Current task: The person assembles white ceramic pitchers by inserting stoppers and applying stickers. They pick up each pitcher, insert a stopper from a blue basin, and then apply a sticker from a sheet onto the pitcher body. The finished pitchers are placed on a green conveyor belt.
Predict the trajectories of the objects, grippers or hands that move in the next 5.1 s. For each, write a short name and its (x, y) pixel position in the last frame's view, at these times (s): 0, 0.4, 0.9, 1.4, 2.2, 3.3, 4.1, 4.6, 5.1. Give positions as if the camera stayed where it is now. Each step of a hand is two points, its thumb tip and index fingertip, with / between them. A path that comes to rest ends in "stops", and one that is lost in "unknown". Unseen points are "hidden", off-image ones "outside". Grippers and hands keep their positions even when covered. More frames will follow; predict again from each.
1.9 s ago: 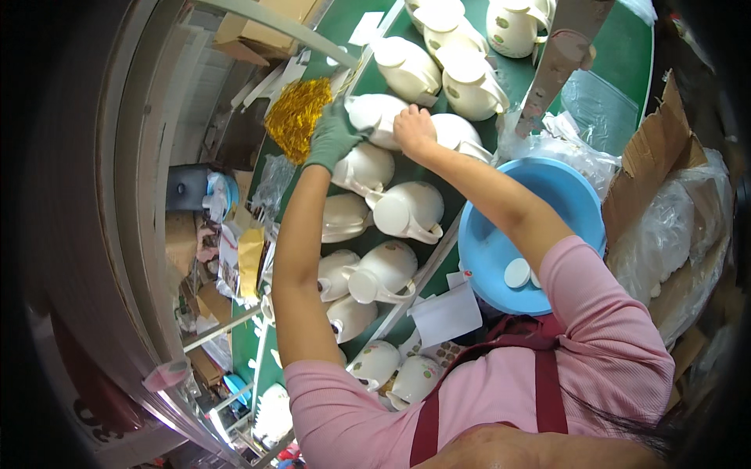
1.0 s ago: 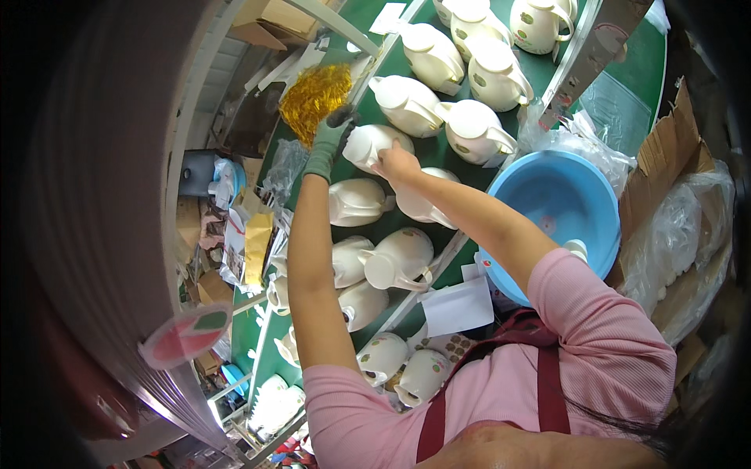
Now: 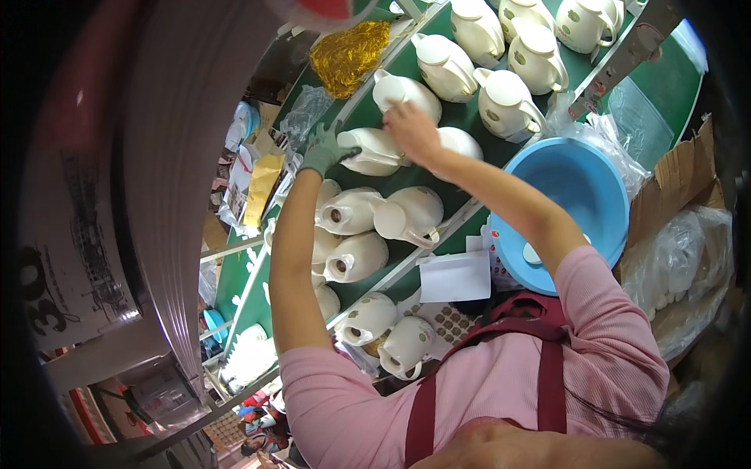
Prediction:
white pitcher: (373, 151) (376, 149) (374, 146) (382, 143) stops
white pitcher: (410, 216) (410, 216) (410, 216) (410, 216) (414, 206) (416, 199) (427, 201) (425, 206) (429, 180)
left hand: (354, 151)/(335, 118) (367, 158)/(352, 122) (361, 143)/(332, 118) (361, 150)/(353, 113) (409, 212)/(392, 176) (399, 205)/(380, 158) (408, 203)/(422, 190) (408, 215)/(417, 184) (374, 266)/(360, 250)
right hand: (389, 127)/(388, 115) (381, 165)/(386, 158) (383, 170)/(387, 162) (379, 167)/(384, 153) (426, 218)/(430, 216) (404, 219)/(398, 200) (442, 223)/(440, 212) (442, 221)/(448, 212) (364, 233)/(348, 212)

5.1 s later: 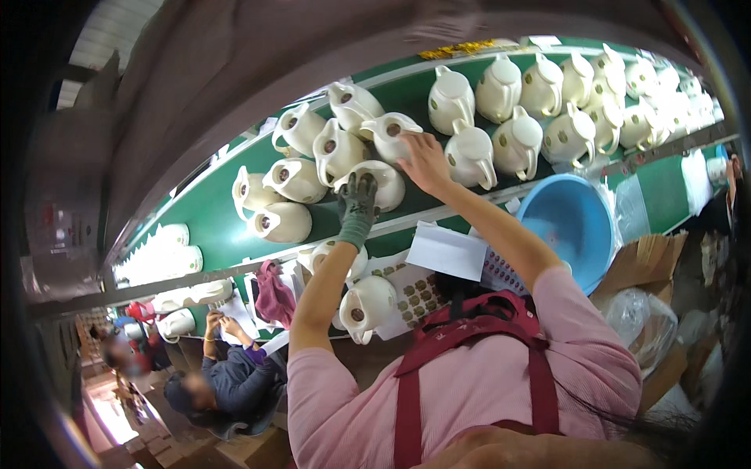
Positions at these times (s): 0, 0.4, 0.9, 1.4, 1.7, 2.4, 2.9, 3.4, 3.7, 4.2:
white pitcher: (393, 137) (409, 146) (422, 169) (432, 166) stops
white pitcher: (375, 186) (352, 201) (342, 196) (344, 188) stops
sheet of red oval stickers: (447, 251) (447, 251) (447, 251) (448, 241) (426, 260) (462, 297) (473, 297) (456, 309) (461, 323) (456, 332)
left hand: (375, 205)/(373, 181) (368, 204)/(341, 192) (351, 215)/(331, 176) (331, 279)/(314, 266) (403, 305)/(367, 281) (430, 292)/(415, 244) (420, 288)/(406, 264) (426, 305)/(397, 265) (444, 329)/(439, 292) (452, 326)/(448, 308)
right hand: (400, 163)/(402, 135) (422, 156)/(413, 135) (430, 181)/(421, 167) (444, 257)/(450, 246) (451, 251)/(445, 250) (481, 272)/(470, 271) (502, 311)/(509, 280) (487, 312)/(493, 297) (477, 316)/(489, 298) (480, 315)/(495, 288)

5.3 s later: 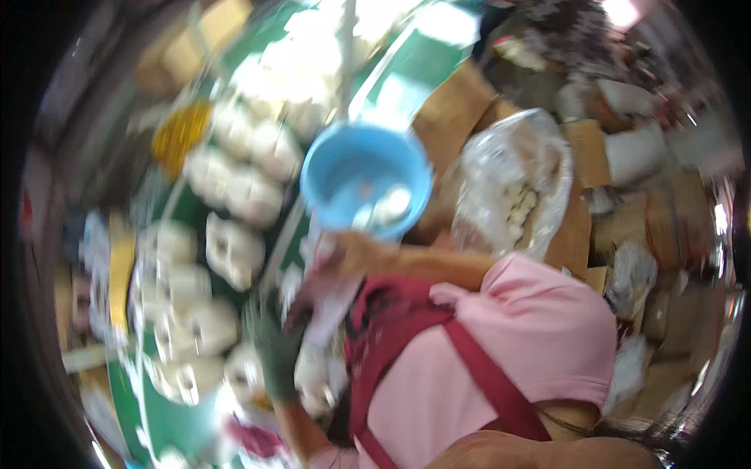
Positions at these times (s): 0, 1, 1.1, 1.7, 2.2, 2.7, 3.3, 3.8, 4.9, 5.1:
white pitcher: (235, 251) (235, 251) (235, 251) (235, 251) (235, 251) (235, 251) (239, 243) (301, 302) (332, 320) (332, 319)
sheet of red oval stickers: (329, 295) (355, 322) (351, 318) (352, 325) (345, 320) (346, 315) (330, 314) stops
left hand: (309, 314)/(278, 287) (323, 309)/(316, 298) (324, 310)/(318, 301) (326, 307)/(320, 304) (322, 305)/(314, 303) (322, 306)/(316, 297) (234, 257)/(232, 231) (254, 276)/(254, 272) (278, 294)/(279, 284) (278, 294)/(279, 284)
right hand: (320, 275)/(319, 250) (324, 289)/(316, 286) (325, 290)/(317, 288) (331, 289)/(319, 291) (328, 256)/(306, 242) (333, 265)/(309, 228) (337, 242)/(333, 246) (310, 303)/(311, 314) (353, 328)/(351, 323) (353, 329)/(350, 323)

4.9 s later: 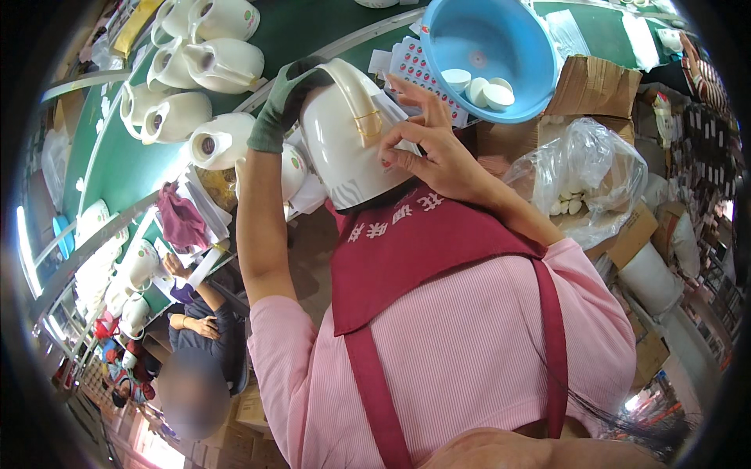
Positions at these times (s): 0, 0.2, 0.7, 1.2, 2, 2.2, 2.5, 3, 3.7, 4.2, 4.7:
white pitcher: (354, 138) (355, 136) (356, 136) (356, 136) outside stops
white pitcher: outside outside outside outside outside outside outside outside (364, 131) (357, 137) (361, 138)
left hand: (321, 72)/(329, 65) (321, 72)/(328, 64) (321, 71)/(329, 65) (323, 72)/(329, 64) (321, 11)/outside outside outside outside (315, 69)/(321, 59) (315, 72)/(320, 67) (320, 70)/(324, 68)
right hand: (386, 159)/(388, 153) (384, 160)/(387, 152) (383, 160)/(386, 155) (384, 161)/(384, 151) (429, 77)/(443, 49) (424, 73)/(433, 46) (432, 62)/(435, 51) (359, 107)/(347, 92) (367, 99)/(363, 85) (353, 137)/(344, 126) (361, 146)/(355, 136)

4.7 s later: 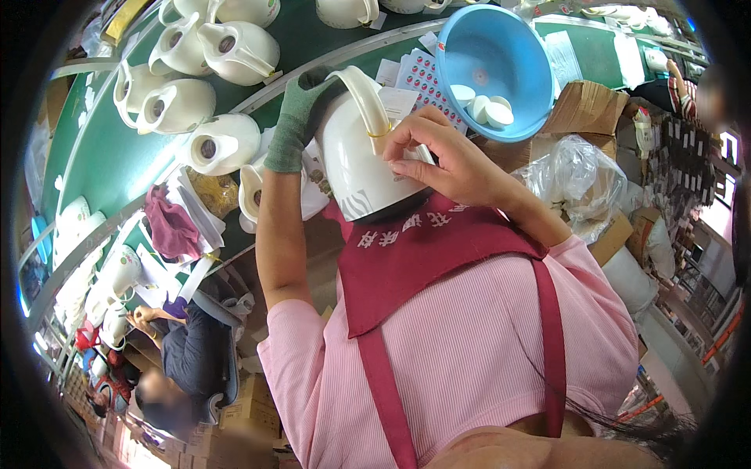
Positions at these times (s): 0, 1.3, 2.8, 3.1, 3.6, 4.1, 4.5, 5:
white pitcher: (347, 11) (347, 11) outside outside outside stops
white pitcher: (370, 150) outside outside stops
left hand: (338, 78)/(340, 76) outside outside (250, 8)/outside outside (272, 125)/(271, 100) (313, 255)/(313, 242) (341, 258)/(335, 243)
right hand: (399, 169)/(393, 158) (460, 126)/(477, 104) (405, 3)/outside outside (381, 62)/(377, 50) (412, 76)/(413, 52) (372, 114)/(379, 88) (379, 105)/(382, 85)

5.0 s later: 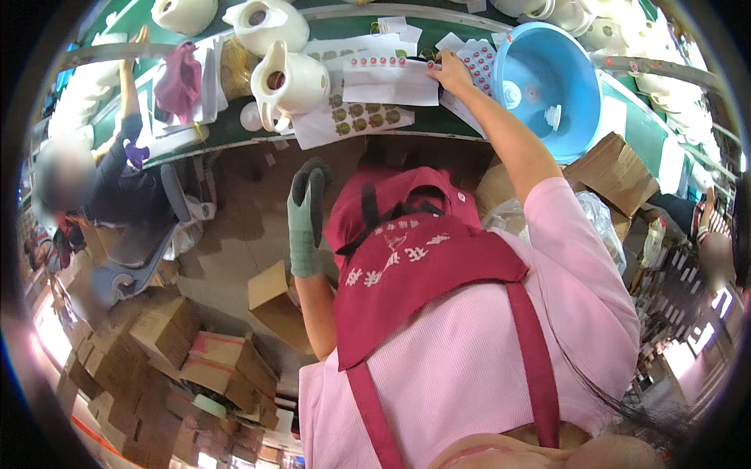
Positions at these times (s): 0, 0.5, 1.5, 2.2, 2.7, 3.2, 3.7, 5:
sheet of red oval stickers: (391, 81) (421, 45) outside outside outside outside outside outside
left hand: (315, 175)/(316, 162) (389, 43)/outside (433, 6)/outside (424, 6)/outside outside outside outside (362, 6)/outside
right hand: (425, 72)/(437, 58) (459, 37)/(466, 34) (477, 9)/outside outside outside outside outside (412, 21)/(420, 2)

